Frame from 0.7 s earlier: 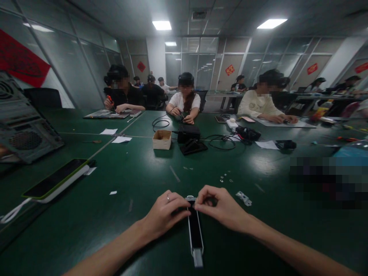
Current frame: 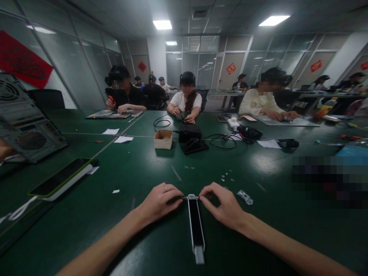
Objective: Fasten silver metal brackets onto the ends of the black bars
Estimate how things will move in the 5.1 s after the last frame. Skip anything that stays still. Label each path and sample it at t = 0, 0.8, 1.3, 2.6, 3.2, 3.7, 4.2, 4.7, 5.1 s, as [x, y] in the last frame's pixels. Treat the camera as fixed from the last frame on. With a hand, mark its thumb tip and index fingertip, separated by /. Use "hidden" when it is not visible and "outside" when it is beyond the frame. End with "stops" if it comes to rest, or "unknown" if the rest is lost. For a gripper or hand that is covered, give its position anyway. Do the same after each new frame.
silver metal bracket: [211, 199] [211, 199] [211, 199] [192, 210] [177, 199] stops
left hand: [181, 200]/[184, 197] [182, 201]/[185, 200] [184, 198]/[188, 196] [195, 218]/[194, 218] [178, 192]/[178, 193] [180, 191]/[183, 192] [181, 201]/[184, 192] [184, 203]/[186, 195] [183, 199]/[183, 198]
right hand: [202, 198]/[201, 198] [202, 200]/[198, 199] [203, 198]/[198, 197] [203, 209]/[200, 213] [205, 198]/[202, 199] [204, 198]/[201, 198] [204, 198]/[201, 199] [203, 199]/[200, 200] [242, 191]/[245, 188]

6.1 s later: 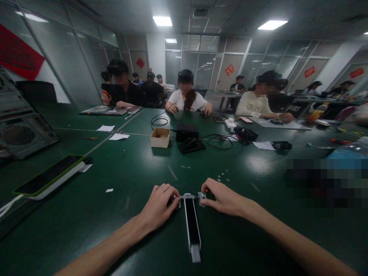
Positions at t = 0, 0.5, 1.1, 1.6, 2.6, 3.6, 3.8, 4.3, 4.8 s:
small metal washer: [228, 180] [228, 180] [228, 180] [226, 179] [198, 196] [196, 197] hidden hidden hidden
right hand: [202, 202]/[203, 195] [198, 204]/[199, 198] [230, 176]/[228, 175] [228, 179]/[228, 181] [199, 196]/[198, 198] [198, 198]/[195, 199] [198, 198]/[195, 198] [217, 179]/[214, 176] [216, 180]/[217, 183]

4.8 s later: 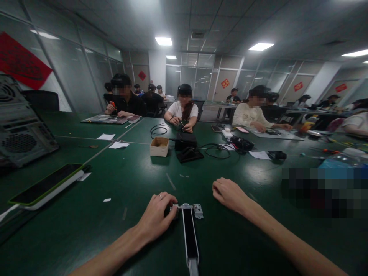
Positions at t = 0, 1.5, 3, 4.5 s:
right hand: [214, 189]/[215, 193] [203, 207]/[201, 209] [199, 209]/[195, 207] [199, 209]/[195, 207]

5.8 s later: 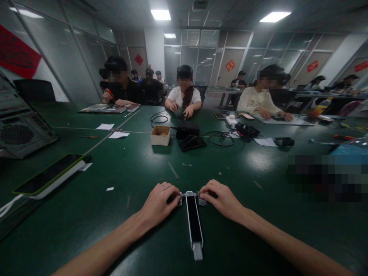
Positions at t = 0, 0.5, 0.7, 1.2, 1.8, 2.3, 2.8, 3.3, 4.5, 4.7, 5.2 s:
left hand: [178, 197]/[179, 198] [178, 197]/[180, 197] [178, 197]/[180, 198] [178, 197]/[179, 198] [178, 196]/[179, 196] [177, 195]/[179, 194] [178, 194]/[179, 190] [183, 200]/[184, 192] [179, 202]/[178, 199] stops
right hand: [202, 195]/[199, 195] [203, 190]/[201, 197] [204, 189]/[200, 194] [203, 190]/[199, 196] [217, 176]/[213, 176] [217, 177]/[210, 173] [214, 175]/[211, 176] [193, 198]/[189, 192] [204, 197]/[202, 194] stops

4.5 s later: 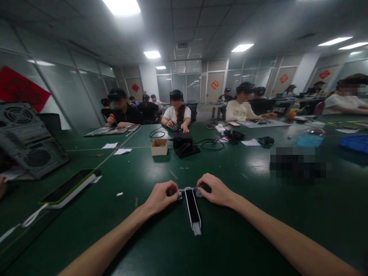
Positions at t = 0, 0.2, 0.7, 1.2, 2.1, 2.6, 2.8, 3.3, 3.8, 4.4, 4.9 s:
black bar with silver frame: [193, 209] [193, 210] [193, 210] [193, 209] [192, 209] [193, 211] [193, 208] [194, 210] [195, 210] [251, 162] [248, 160]
silver metal bracket: [179, 195] [180, 195] [180, 195] [180, 196] [179, 196] [179, 197] [179, 194] [178, 195] [179, 195] [242, 159] [242, 160]
left hand: [180, 195]/[179, 194] [179, 193]/[179, 193] [180, 193]/[179, 192] [181, 193]/[179, 192] [180, 193]/[180, 193] [180, 192]/[180, 194] [180, 194]/[179, 193] [177, 184]/[179, 191] [177, 182]/[178, 189] [178, 187]/[179, 190] [178, 189]/[179, 193]
right hand: [200, 189]/[198, 188] [199, 190]/[199, 189] [199, 190]/[199, 191] [199, 191]/[198, 191] [199, 190]/[198, 191] [198, 190]/[198, 191] [198, 189]/[198, 190] [198, 188]/[197, 189] [190, 216]/[188, 209] [248, 163]/[252, 161] [249, 159]/[244, 157]

